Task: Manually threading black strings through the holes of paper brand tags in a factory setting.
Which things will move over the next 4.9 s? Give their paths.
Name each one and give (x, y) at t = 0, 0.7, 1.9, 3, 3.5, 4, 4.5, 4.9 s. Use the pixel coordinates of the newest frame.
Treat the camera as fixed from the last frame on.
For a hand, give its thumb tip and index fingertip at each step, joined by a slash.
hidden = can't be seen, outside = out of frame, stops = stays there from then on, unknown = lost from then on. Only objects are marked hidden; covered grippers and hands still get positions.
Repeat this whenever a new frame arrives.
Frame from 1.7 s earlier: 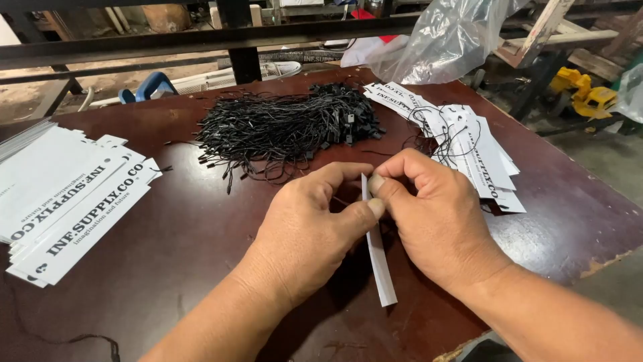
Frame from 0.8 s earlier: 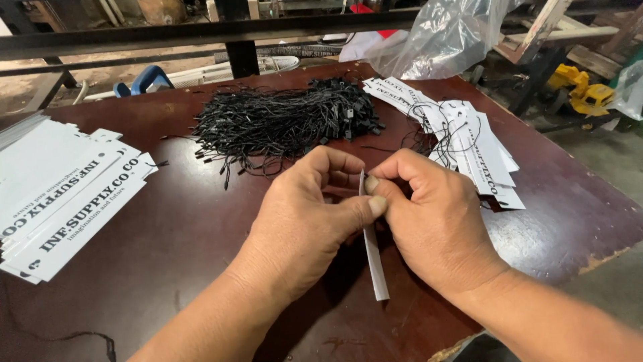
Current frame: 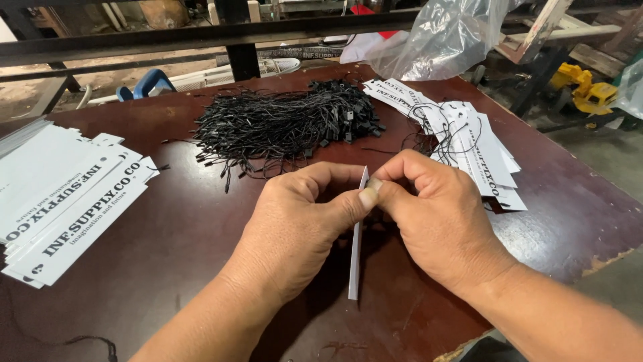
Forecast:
white paper brand tag: (357, 233) (353, 234) (390, 207) (424, 186) (422, 191) (419, 201) (484, 133) (487, 149)
thin black string: hidden (371, 184) (354, 180) (377, 164) (357, 162) (390, 154) (421, 180) hidden
left hand: (378, 190)/(378, 182) (371, 191)/(377, 179) (349, 177)/(348, 194) (344, 190)/(325, 174) (298, 172)/(292, 193) (292, 174)/(292, 190) (288, 172)/(284, 161) (275, 168)/(280, 164)
right hand: (372, 186)/(374, 199) (374, 186)/(374, 195) (382, 155)/(372, 212) (426, 154)/(418, 156) (427, 164)/(421, 132) (417, 160)/(415, 147) (484, 112)/(491, 74) (395, 149)/(376, 135)

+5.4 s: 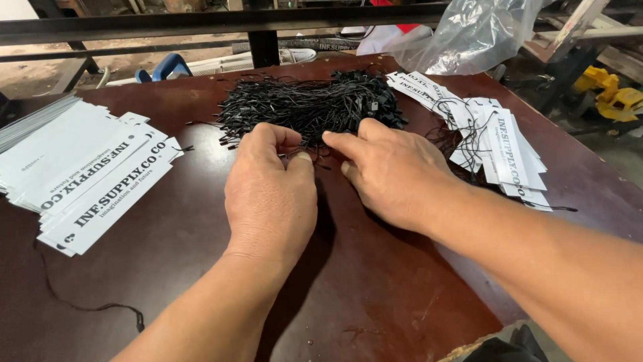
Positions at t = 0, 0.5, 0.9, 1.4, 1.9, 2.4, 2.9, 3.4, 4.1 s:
thin black string: hidden hidden hidden (381, 163) (403, 156) (419, 146) (385, 160) (366, 181) (349, 167)
left hand: (298, 156)/(298, 148) (344, 176)/(332, 174) (340, 185)/(329, 178) (358, 186)/(361, 153) (361, 142)/(366, 143) (285, 43)/(293, 52) (326, 150)/(328, 160) (345, 178)/(349, 172) (345, 180)/(346, 158)
right hand: (343, 162)/(327, 136) (357, 164)/(361, 164) (365, 163)/(381, 172) (401, 166)/(403, 180) (466, 141)/(452, 150) (482, 145)/(466, 149) (442, 145)/(446, 120) (387, 175)/(398, 113) (353, 179)/(342, 171)

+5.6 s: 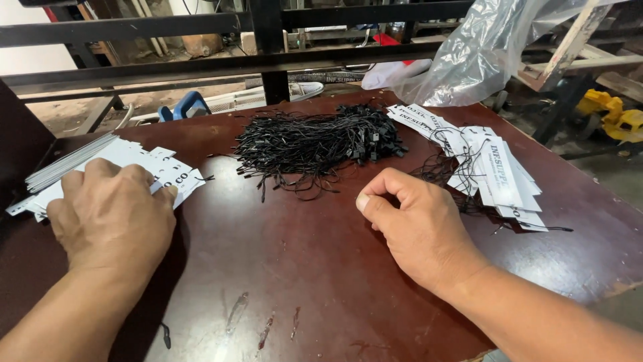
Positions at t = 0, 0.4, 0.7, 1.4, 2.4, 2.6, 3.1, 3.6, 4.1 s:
white paper brand tag: (181, 187) (182, 184) (187, 173) (197, 188) (362, 227) (349, 210) (360, 204) (367, 216) (368, 219)
left hand: (172, 190)/(147, 194) (174, 184)/(153, 189) (180, 162)/(183, 149) (198, 174)/(208, 149) (363, 233)/(347, 221) (350, 204)/(358, 196) (365, 206)/(376, 179) (369, 227)/(389, 178) (374, 232)/(390, 180)
right hand: (365, 200)/(367, 219) (367, 203)/(368, 220) (366, 201)/(366, 217) (381, 193)/(379, 205) (398, 176)/(398, 190) (402, 177)/(398, 186) (388, 180)/(383, 190) stops

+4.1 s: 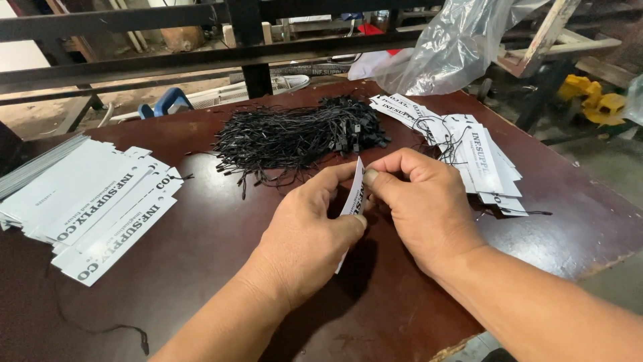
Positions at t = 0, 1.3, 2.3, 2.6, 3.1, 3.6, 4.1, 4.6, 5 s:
white paper brand tag: (350, 211) (334, 226) (353, 228) (379, 235) (368, 234) (375, 220) (393, 206) (398, 199) (454, 157)
thin black string: hidden (353, 176) hidden hidden (340, 182) (295, 157) (317, 157) (384, 162) (404, 181)
left hand: (353, 224)/(370, 171) (342, 168)/(338, 204) (350, 178)/(353, 184) (350, 180)/(349, 193) (319, 178)/(323, 193) (212, 145)/(210, 153) (218, 145)/(208, 158) (274, 167)/(264, 161) (268, 170)/(266, 168)
right hand: (368, 175)/(363, 183) (355, 183)/(355, 184) (354, 181)/(355, 187) (365, 181)/(353, 192) (362, 187)/(376, 208) (372, 176)/(377, 197) (397, 172)/(384, 148) (406, 151)/(399, 140) (474, 111)/(479, 89)

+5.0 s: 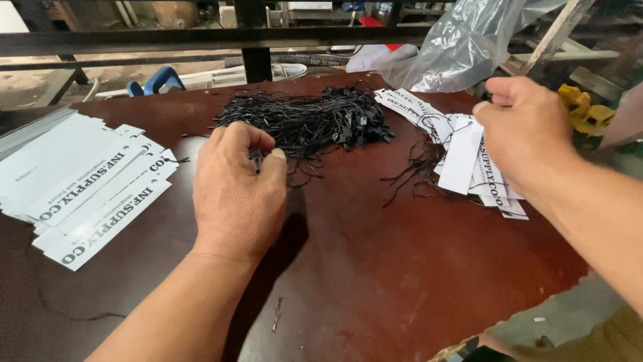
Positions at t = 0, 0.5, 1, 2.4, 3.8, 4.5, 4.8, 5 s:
white paper brand tag: (104, 220) (104, 220) (104, 220) (247, 175) (287, 204) stops
left hand: (272, 156)/(269, 154) (275, 164)/(277, 172) (236, 174)/(220, 161) (243, 149)/(244, 126) (282, 178)/(268, 134) (282, 179)/(268, 136) stops
right hand: (483, 108)/(489, 86) (368, 187)/(353, 173) (366, 190)/(351, 185) (360, 194)/(349, 182) (348, 173)/(353, 174) (346, 172)/(352, 167) (347, 174)/(346, 165) (345, 177)/(352, 176)

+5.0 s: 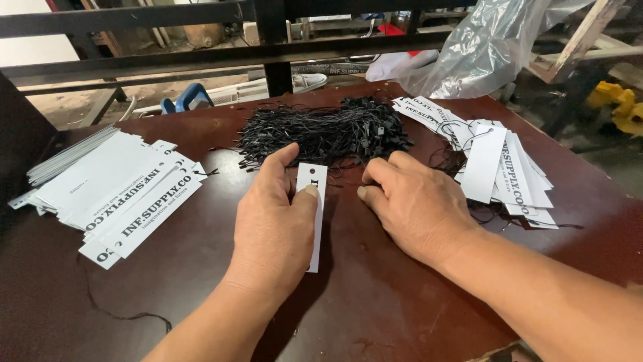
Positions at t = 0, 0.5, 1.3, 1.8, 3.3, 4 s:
white paper brand tag: (309, 217) (310, 214) (353, 213) (301, 171) (347, 211) (376, 219)
thin black string: hidden (357, 180) (384, 188) (395, 159) (372, 190) (385, 175)
left hand: (305, 191)/(294, 151) (304, 194)/(326, 168) (375, 170)/(374, 175) (308, 136)/(324, 139) (366, 154)/(369, 177) (384, 196)/(387, 187)
right hand: (365, 188)/(372, 186) (374, 177)/(388, 183) (404, 204)/(391, 196) (471, 182)/(454, 169) (386, 191)/(384, 200) (397, 180)/(399, 190)

